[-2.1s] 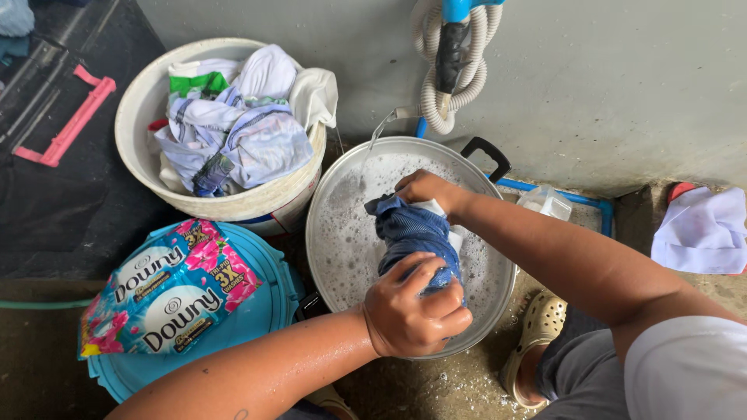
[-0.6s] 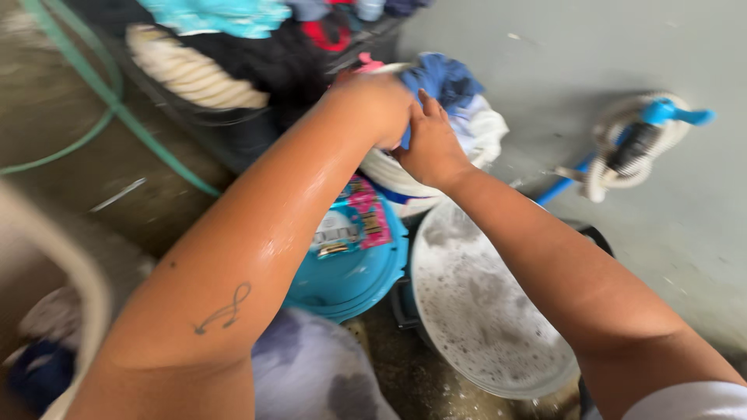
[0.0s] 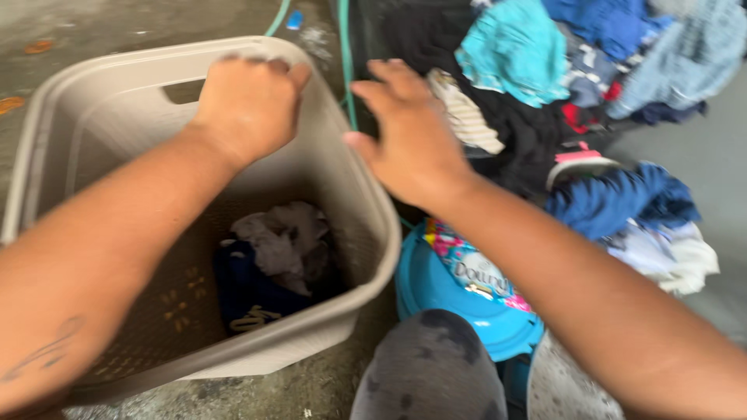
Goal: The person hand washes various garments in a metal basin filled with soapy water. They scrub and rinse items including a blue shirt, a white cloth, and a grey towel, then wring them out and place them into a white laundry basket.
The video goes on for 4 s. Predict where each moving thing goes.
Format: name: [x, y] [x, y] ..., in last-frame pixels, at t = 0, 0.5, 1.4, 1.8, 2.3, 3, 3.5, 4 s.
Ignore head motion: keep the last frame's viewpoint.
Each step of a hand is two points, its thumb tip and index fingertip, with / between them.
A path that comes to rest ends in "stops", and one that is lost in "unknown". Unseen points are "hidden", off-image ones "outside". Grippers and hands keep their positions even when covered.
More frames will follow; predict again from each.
beige laundry basket: [204, 216] [214, 195] [221, 260] [241, 270] [244, 253] [254, 251] [255, 249] [262, 256]
grey towel: [286, 239] [286, 239] [286, 239] [286, 239] [286, 239] [286, 239] [275, 207] [299, 224]
small white mesh cloth: hidden hidden [221, 217] [229, 231] [245, 229] [278, 229] [283, 220] [294, 229]
left hand: [291, 104]/[295, 91] [273, 177]/[271, 176] [275, 238]/[240, 197] [300, 271]/[264, 223] [287, 254]/[282, 225] [294, 237]/[285, 233] [322, 217]/[283, 200] [307, 219]/[285, 214]
right hand: [350, 148]/[355, 89] [298, 230]/[253, 154] [348, 282]/[308, 233] [355, 315]/[317, 251] [301, 311]/[277, 259] [318, 268]/[292, 223] [317, 265]/[299, 219] [326, 279]/[316, 226]

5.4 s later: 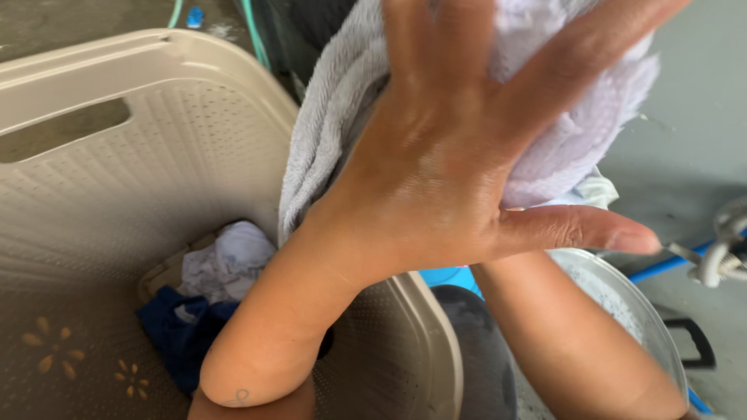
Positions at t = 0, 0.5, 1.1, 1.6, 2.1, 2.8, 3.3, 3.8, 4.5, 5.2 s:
beige laundry basket: [198, 245] [198, 245] [198, 245] [198, 245] [215, 253] [215, 244] [205, 214] [295, 208] stops
grey towel: [338, 105] [658, 162] [661, 319] [604, 287] stops
small white mesh cloth: [572, 117] [618, 225] [635, 266] hidden hidden hidden hidden hidden hidden hidden
pale lavender-white garment: [228, 262] [228, 262] [228, 262] [228, 262] [228, 262] [253, 240] [224, 212] [327, 18] [545, 129] [477, 220]
left hand: [614, 240]/[614, 17] [522, 218]/[605, 118] [634, 197]/[665, 148] [491, 58]/[474, 42] [234, 205]/[173, 212] [278, 249]/[254, 243] [245, 206]/[231, 216] [333, 120]/[242, 100] [549, 170]/[582, 110] [578, 115]/[552, 84]
right hand: [496, 121]/[515, 47] outside [606, 283]/[647, 252] [495, 67]/[519, 19] [303, 258]/[268, 192] [314, 262]/[297, 223] [290, 246]/[273, 187] [348, 177]/[376, 33] [547, 188]/[513, 173] [492, 215]/[525, 201]

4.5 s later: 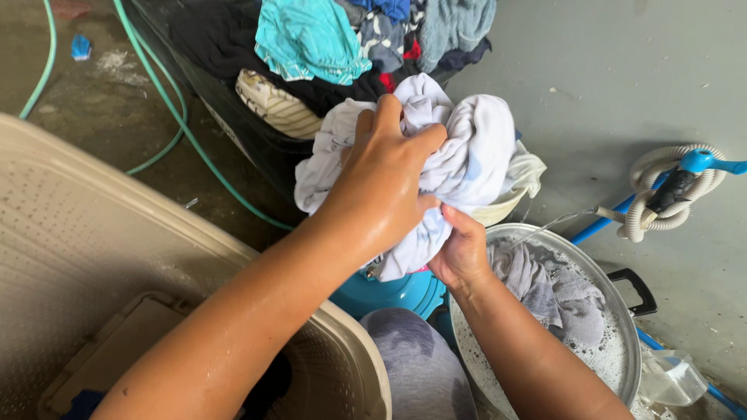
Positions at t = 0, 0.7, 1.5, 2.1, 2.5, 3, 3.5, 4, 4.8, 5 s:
beige laundry basket: [146, 303] [146, 303] [146, 303] [126, 326] [121, 305] [143, 300] [143, 300] [143, 300] [124, 331] [132, 325]
pale lavender-white garment: [414, 163] [408, 244] [363, 215] stops
small black garment: [272, 379] [272, 379] [272, 379] [285, 329] [241, 312] [136, 217] [407, 195] [406, 193] stops
royal blue lettered shirt: [84, 405] [84, 405] [84, 405] [84, 405] [84, 405] [84, 405] [84, 405] [84, 405] [198, 381] [205, 376]
left hand: [428, 203]/[440, 142] [432, 150]/[401, 123] [57, 203]/[39, 204] [299, 351]/[269, 303] [248, 313]/[226, 300] [188, 222]/[53, 141] [344, 199]/[322, 136] [255, 178]/[216, 146] [226, 346]/[171, 350] [210, 350]/[180, 352]
right hand: [449, 210]/[418, 199] [421, 235]/[452, 214] [285, 222]/[295, 175] [260, 322]/[237, 298] [221, 330]/[205, 299] [202, 289]/[223, 165] [404, 251]/[417, 200] [286, 204]/[285, 173] [234, 320]/[216, 296] [235, 320]/[225, 297]

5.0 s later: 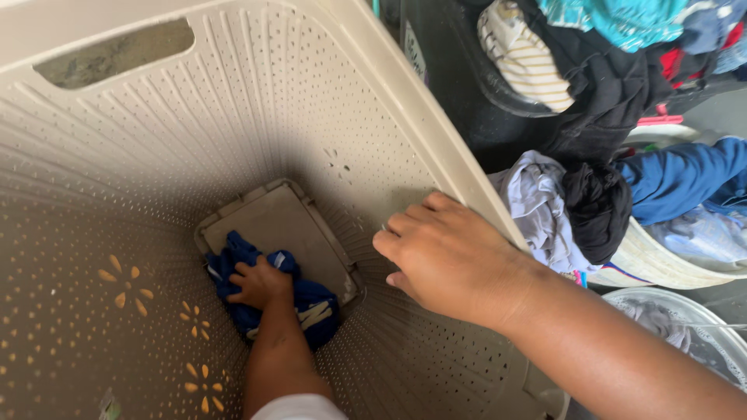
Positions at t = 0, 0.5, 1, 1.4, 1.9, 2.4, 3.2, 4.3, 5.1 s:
beige laundry basket: [257, 228] [256, 223] [301, 231] [301, 231] [301, 231] [301, 231] [301, 231] hidden hidden
grey towel: [656, 324] [656, 324] [656, 324] [656, 324] [656, 324] [656, 324] [733, 415] [603, 393] outside
royal blue lettered shirt: [274, 292] [268, 192] [312, 65] outside [525, 219] [520, 220] [490, 231] stops
left hand: [288, 271]/[263, 261] [284, 186]/[275, 195] [383, 73]/[328, 48] outside [485, 252]/[521, 205] [563, 251]/[599, 213] [674, 361]/[692, 325] [569, 414]/[586, 404] [657, 375]/[686, 356]
right hand: [395, 286]/[391, 256] [384, 271]/[384, 244] [410, 306]/[583, 79] outside [556, 316]/[573, 241] [569, 312]/[599, 245] [663, 379]/[700, 366] outside [646, 398]/[634, 376]

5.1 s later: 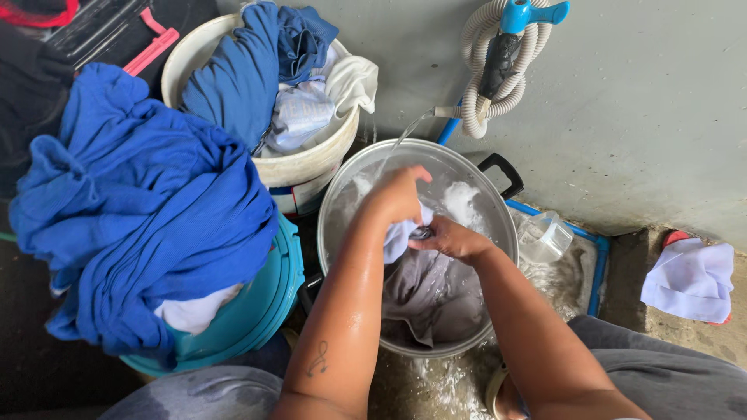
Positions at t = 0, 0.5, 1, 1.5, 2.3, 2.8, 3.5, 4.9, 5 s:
small white mesh cloth: [403, 233] [393, 246] [398, 228] [372, 209] [392, 210] [376, 198] [415, 191] [456, 189] [453, 194]
left hand: [410, 220]/[420, 183] [377, 219]/[373, 197] [360, 217]/[348, 201] [364, 201]/[383, 197] [388, 230]/[378, 220] [359, 201]/[367, 197] [392, 188]/[382, 180] [432, 209]/[421, 183] [419, 197]/[429, 194]
right hand: [415, 247]/[411, 226] [405, 225]/[414, 198] [440, 197]/[438, 198] [343, 231]/[354, 217] [406, 223]/[409, 206] [371, 221]/[383, 213] [443, 185]/[458, 177] [476, 170]/[466, 167] [454, 177]/[459, 177]

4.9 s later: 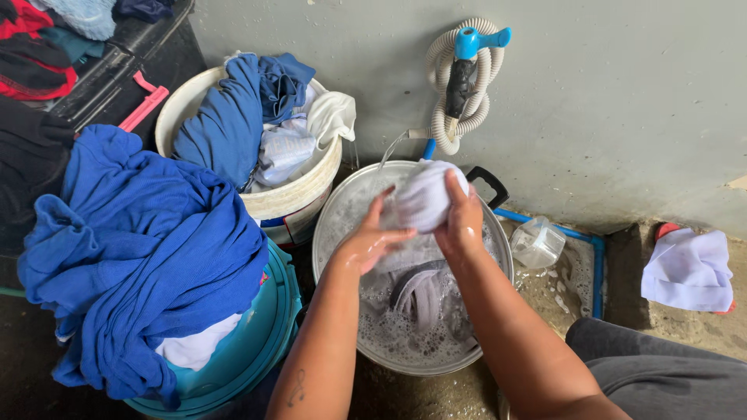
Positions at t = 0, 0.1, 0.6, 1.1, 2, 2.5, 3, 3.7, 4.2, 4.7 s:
grey towel: [420, 292] [420, 292] [420, 292] [420, 292] [418, 282] [420, 285] [394, 237] [407, 257] [409, 250] [392, 242]
small white mesh cloth: [426, 196] [422, 201] [426, 201] [364, 185] [272, 161] stops
left hand: [409, 218]/[398, 193] [395, 207]/[407, 203] [452, 209]/[440, 192] [468, 288]/[458, 289] [357, 228]/[355, 229] [400, 271]/[397, 250] [388, 167]/[373, 149] [361, 240]/[344, 241] [399, 203]/[387, 202] [361, 219]/[350, 211]
right hand: [448, 176]/[439, 173] [427, 185]/[433, 183] [422, 189]/[405, 187] [402, 257]/[408, 257] [390, 237]/[390, 221] [403, 231]/[409, 236] [412, 234]/[418, 218] [347, 265]/[358, 261] [407, 195]/[409, 191] [402, 248]/[407, 237]

